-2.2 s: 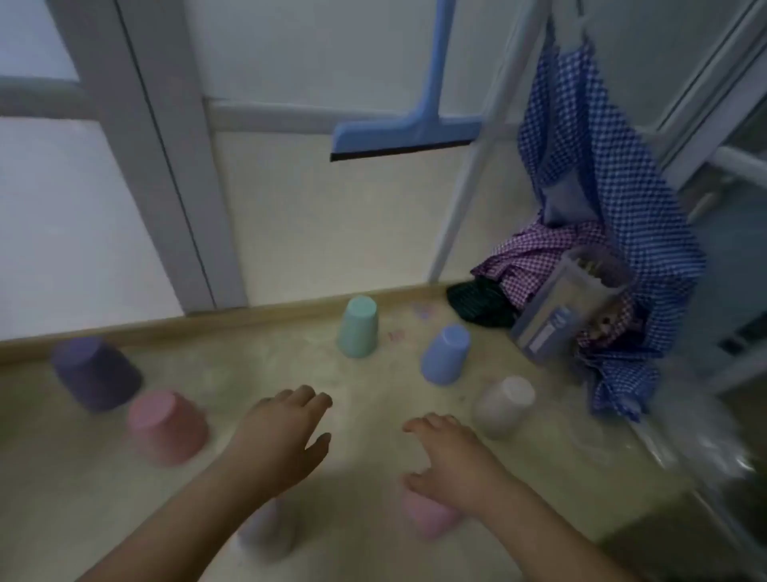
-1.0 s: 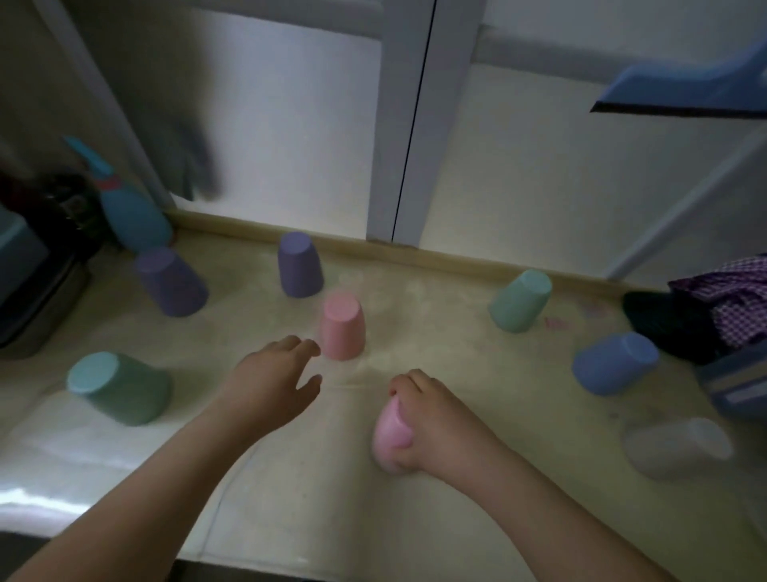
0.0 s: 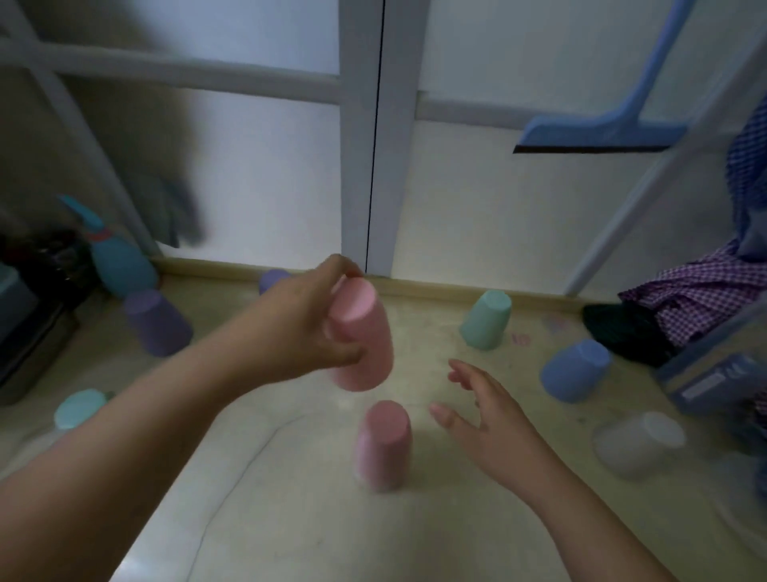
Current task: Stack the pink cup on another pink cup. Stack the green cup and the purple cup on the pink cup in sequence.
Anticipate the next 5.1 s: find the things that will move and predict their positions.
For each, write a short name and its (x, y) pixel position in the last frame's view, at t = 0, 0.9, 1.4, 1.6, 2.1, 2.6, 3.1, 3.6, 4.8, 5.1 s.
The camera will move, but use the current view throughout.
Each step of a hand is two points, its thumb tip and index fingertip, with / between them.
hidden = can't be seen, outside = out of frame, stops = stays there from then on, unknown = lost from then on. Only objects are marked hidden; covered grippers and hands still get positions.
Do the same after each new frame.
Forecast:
pink cup: (360, 335) (383, 441) stops
mint green cup: (81, 410) (81, 410) (81, 410) (93, 425) (16, 364) (1, 375) (165, 334) (286, 389) (399, 385) (399, 385)
purple cup: (158, 322) (158, 322) (158, 322) (158, 322) (158, 322) (143, 314) (303, 249) (401, 370) (386, 428) (386, 428)
left hand: (360, 349)/(363, 280) (337, 436)/(320, 393) (82, 442)/(65, 377) (96, 433)/(76, 374) (22, 378)/outside (3, 384)/outside (171, 352)/(134, 261) (312, 423)/(260, 322) (429, 322)/(408, 265) (318, 278)/(315, 252)
right hand: (428, 406)/(445, 357) (427, 524)/(424, 481) (182, 469)/(193, 424) (160, 454)/(174, 411) (127, 326)/(141, 275) (111, 316)/(130, 272) (237, 277)/(276, 160) (384, 416)/(407, 324) (476, 410)/(493, 356) (472, 324)/(484, 288)

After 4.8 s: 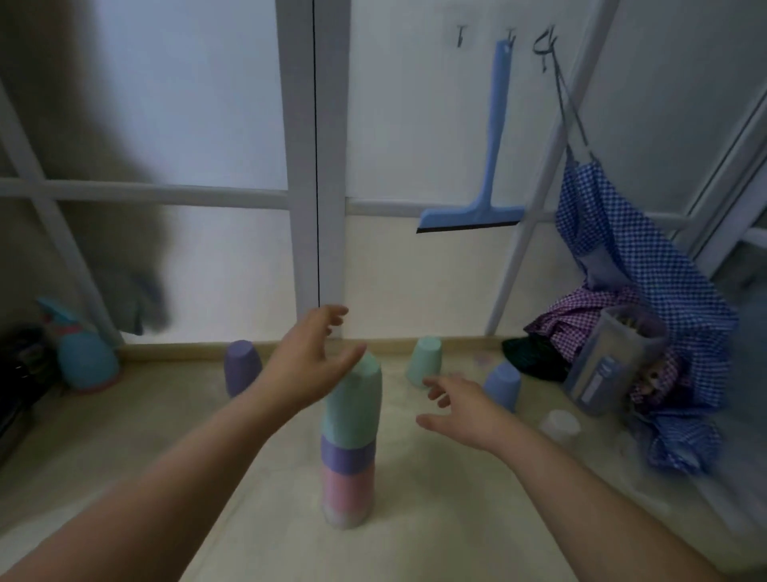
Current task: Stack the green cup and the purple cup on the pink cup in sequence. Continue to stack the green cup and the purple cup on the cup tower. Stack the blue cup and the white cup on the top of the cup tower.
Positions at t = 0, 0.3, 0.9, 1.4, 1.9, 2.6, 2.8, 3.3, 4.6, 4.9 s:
purple cup: (242, 367) (244, 367) (249, 367) (298, 340) (315, 335) (284, 303) (273, 312) (277, 307) (355, 348) (355, 348)
mint green cup: (424, 361) (424, 361) (424, 361) (424, 361) (422, 366) (379, 309) (369, 325) (354, 370) (352, 407) (352, 407)
left hand: (365, 344)/(347, 309) (283, 331)/(279, 312) (255, 362)/(237, 335) (302, 338)/(291, 311) (333, 330)/(320, 299) (299, 299)/(283, 250) (287, 306)/(269, 249) (285, 299)/(264, 251) (501, 395)/(497, 365) (512, 390)/(505, 363)
right hand: (412, 413)/(421, 374) (399, 349)/(406, 324) (375, 379)/(379, 355) (413, 367)/(421, 350) (415, 359)/(427, 340) (370, 301)/(376, 249) (351, 314)/(372, 262) (336, 368)/(358, 302) (540, 398)/(550, 370) (553, 430)/(554, 397)

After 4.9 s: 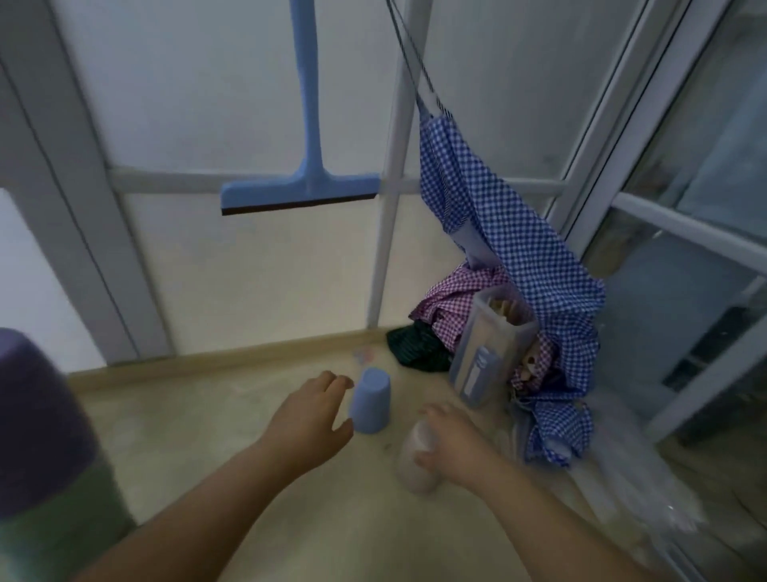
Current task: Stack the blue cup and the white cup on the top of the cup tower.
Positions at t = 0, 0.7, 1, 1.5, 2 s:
blue cup: (370, 401) (373, 404) (326, 347) outside outside
white cup: (418, 456) (420, 452) (399, 362) outside outside
left hand: (353, 417)/(351, 379) (377, 406)/(372, 368) (333, 353)/(339, 307) outside unknown
right hand: (411, 454)/(419, 407) (417, 461)/(411, 413) (383, 385)/(387, 336) outside outside

